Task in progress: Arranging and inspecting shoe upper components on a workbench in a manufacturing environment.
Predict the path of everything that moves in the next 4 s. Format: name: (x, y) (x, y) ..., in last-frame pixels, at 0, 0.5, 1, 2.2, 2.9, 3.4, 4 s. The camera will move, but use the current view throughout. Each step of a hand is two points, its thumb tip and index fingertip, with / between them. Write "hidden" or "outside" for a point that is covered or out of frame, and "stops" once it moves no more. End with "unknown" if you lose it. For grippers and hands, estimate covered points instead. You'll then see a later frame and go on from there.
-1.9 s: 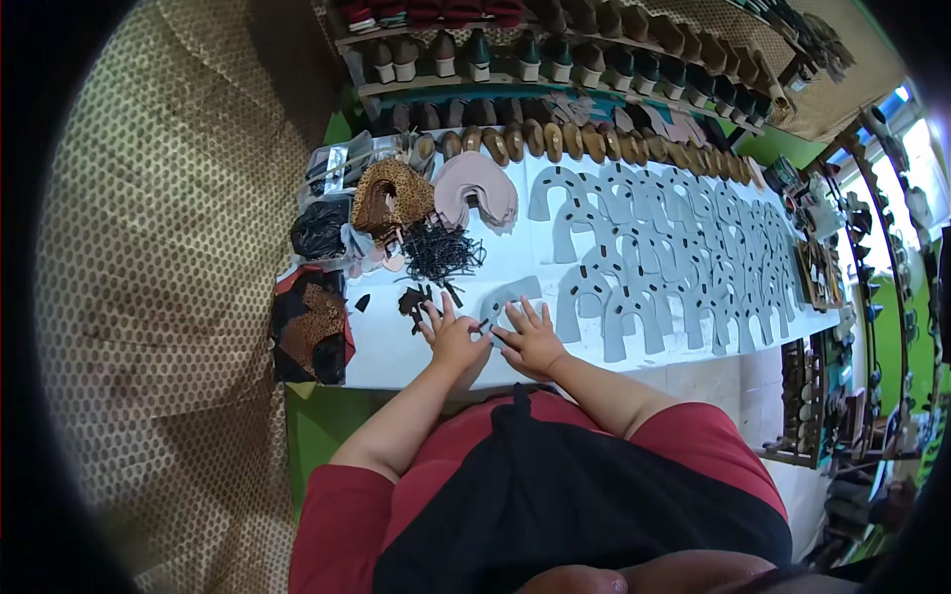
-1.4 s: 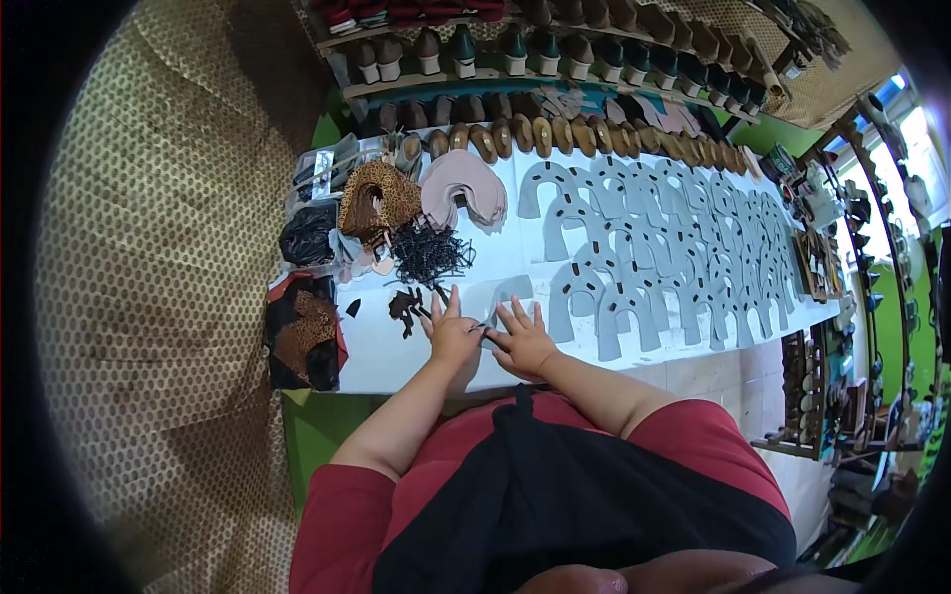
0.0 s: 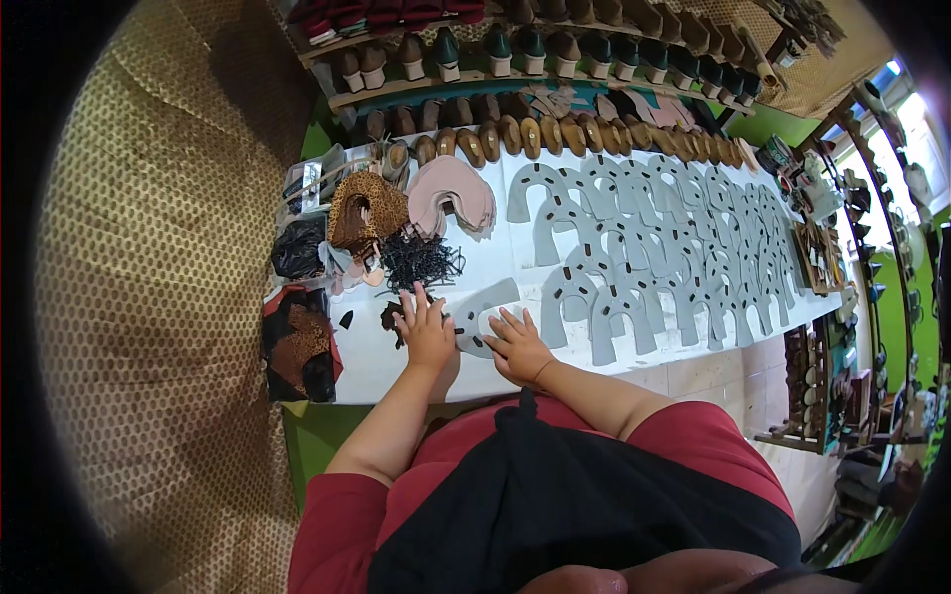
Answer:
left hand: (451, 322)/(441, 300) (412, 372)/(383, 338) (411, 384)/(376, 348) (405, 386)/(366, 353) (403, 387)/(365, 353) unknown
right hand: (496, 355)/(486, 337) (491, 363)/(480, 334) (481, 356)/(477, 322) (482, 360)/(461, 323) (479, 367)/(456, 329) unknown

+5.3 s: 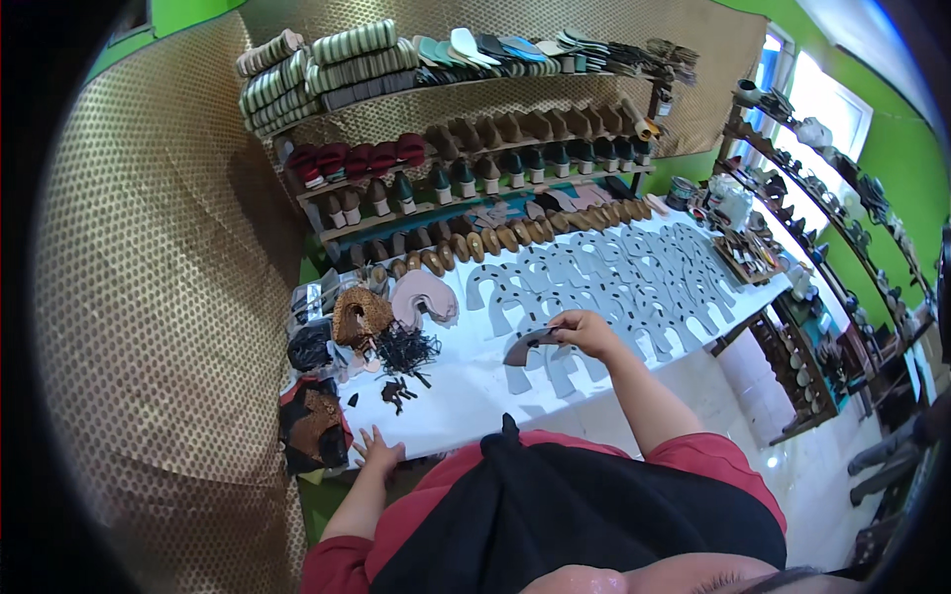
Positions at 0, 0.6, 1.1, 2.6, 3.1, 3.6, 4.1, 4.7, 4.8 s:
gray U-shaped shoe upper: (533, 342) (679, 312) (707, 299) hidden hidden hidden hidden hidden hidden
gray U-shaped shoe upper: hidden hidden hidden hidden (532, 336) (509, 329) (617, 262) (672, 227) (670, 224)
left hand: (407, 445)/(372, 425) (485, 412)/(444, 396) (535, 420)/(480, 399) (537, 420)/(485, 405) (498, 403)/(456, 387) (480, 366)/(459, 339) (515, 358)/(484, 332) (549, 353)/(512, 331) (550, 353)/(512, 332)
right hand: (556, 337)/(548, 329) (687, 305)/(682, 300) (710, 295)/(705, 292) (625, 281)/(630, 265) (529, 354)/(523, 339) (523, 339)/(519, 332) (623, 266)/(619, 261) (671, 234)/(667, 231) (669, 232)/(665, 229)

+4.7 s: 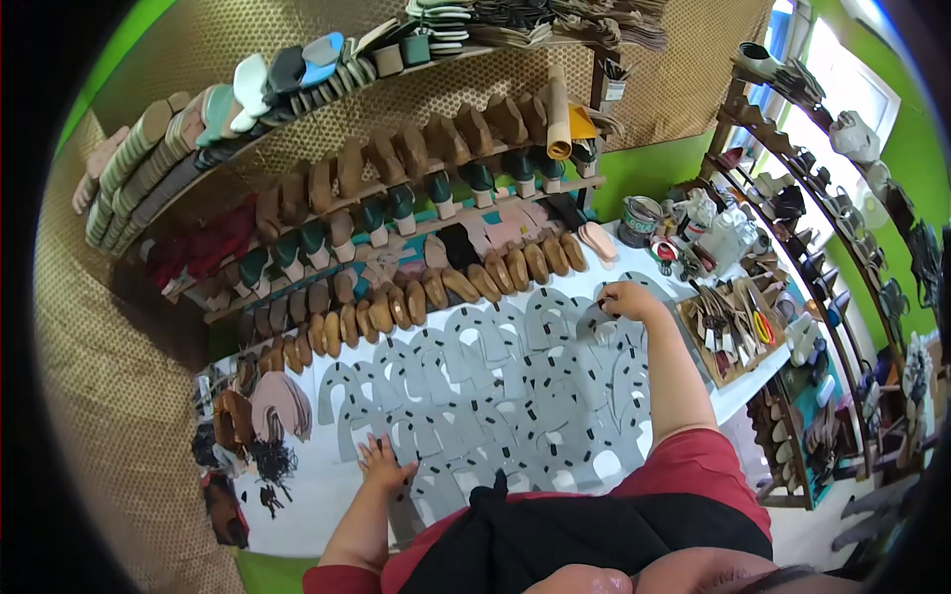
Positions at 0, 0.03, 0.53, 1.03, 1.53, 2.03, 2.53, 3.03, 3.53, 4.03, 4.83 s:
gray U-shaped shoe upper: (594, 316) (595, 309) (559, 303) (559, 303) hidden hidden hidden hidden hidden hidden hidden
gray U-shaped shoe upper: hidden hidden hidden hidden (422, 474) (446, 450) (622, 338) (631, 269) (618, 288) (618, 288) hidden
left hand: (419, 465)/(381, 433) (419, 465)/(381, 433) (420, 469)/(382, 436) (387, 452)/(366, 431) (360, 488)/(342, 466) unknown

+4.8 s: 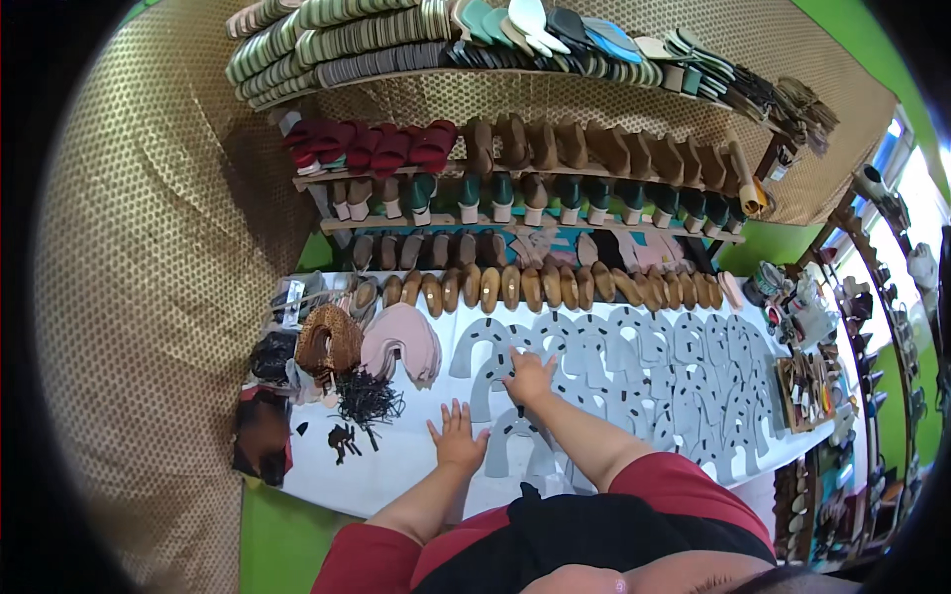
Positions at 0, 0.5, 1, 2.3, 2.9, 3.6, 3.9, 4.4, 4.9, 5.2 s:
gray U-shaped shoe upper: (481, 336) (481, 336) (485, 337) (691, 426) (787, 356) (754, 323) stops
gray U-shaped shoe upper: (498, 379) (500, 379) (497, 349) (641, 424) (629, 414) (632, 404) (633, 400) (688, 408) (727, 431) (767, 439)
left hand: (489, 433)/(464, 405) (490, 435)/(465, 407) (492, 435)/(467, 407) (625, 417)/(623, 413) (613, 406)/(612, 401) unknown
right hand: (506, 380)/(515, 351) (507, 378)/(512, 372) (494, 337)/(498, 332) (690, 422)/(683, 416) (783, 351)/(778, 344) (753, 312)/(757, 303) (735, 340)/(743, 328) (709, 401)/(707, 371) (752, 426)/(747, 419) (788, 435)/(784, 430)

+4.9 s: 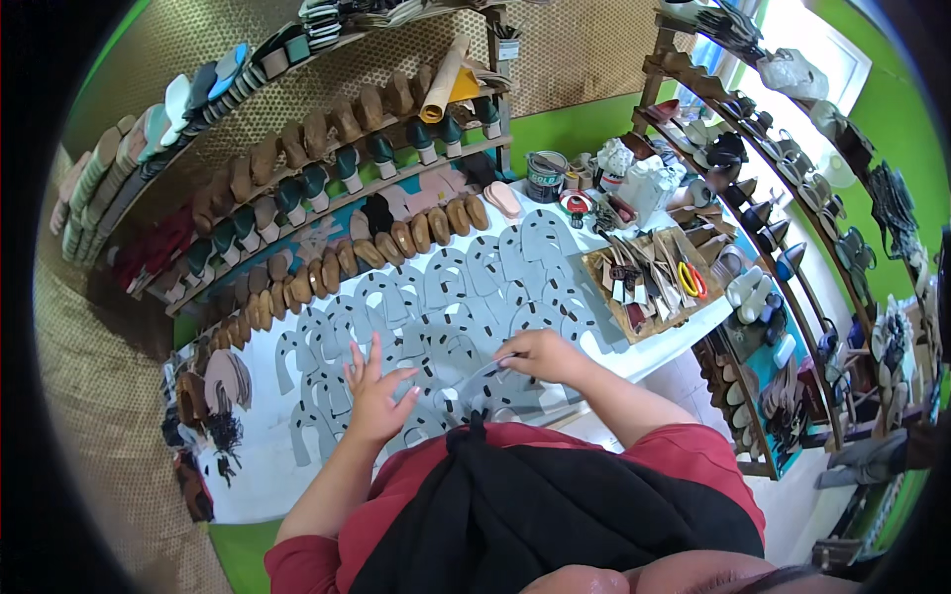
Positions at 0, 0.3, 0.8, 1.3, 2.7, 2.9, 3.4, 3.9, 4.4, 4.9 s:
gray U-shaped shoe upper: (481, 377) (563, 368) (563, 351) (563, 351) hidden hidden hidden hidden hidden hidden
left hand: (416, 395)/(414, 377) (407, 392)/(405, 377) (406, 396)/(404, 380) (347, 391)/(336, 374) unknown
right hand: (506, 365)/(498, 358) (586, 360)/(579, 354) (561, 353)/(563, 321) (556, 378)/(559, 347) (415, 447)/(410, 418) (419, 450)/(413, 420) (416, 447)/(411, 419) (324, 438)/(317, 413) (273, 431)/(267, 407) (237, 369)/(237, 354)

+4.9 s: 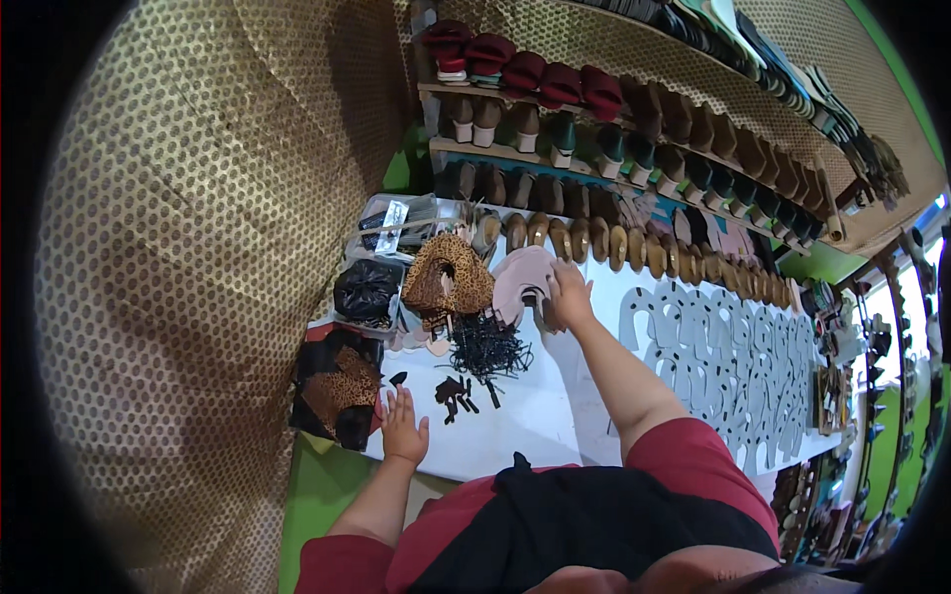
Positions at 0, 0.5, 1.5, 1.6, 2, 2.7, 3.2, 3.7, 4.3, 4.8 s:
pink U-shaped shoe upper: (530, 269) (530, 268) (528, 285) (526, 295) (556, 373) (567, 401) (576, 412) stops
right hand: (550, 283)/(553, 265) (543, 271)/(542, 246) (546, 287)/(542, 279) (545, 296)/(541, 287) (576, 370)/(574, 362) (580, 399)/(593, 371) (583, 415)/(595, 380) (544, 413)/(549, 374) (562, 418)/(562, 385) (592, 427)/(581, 413)

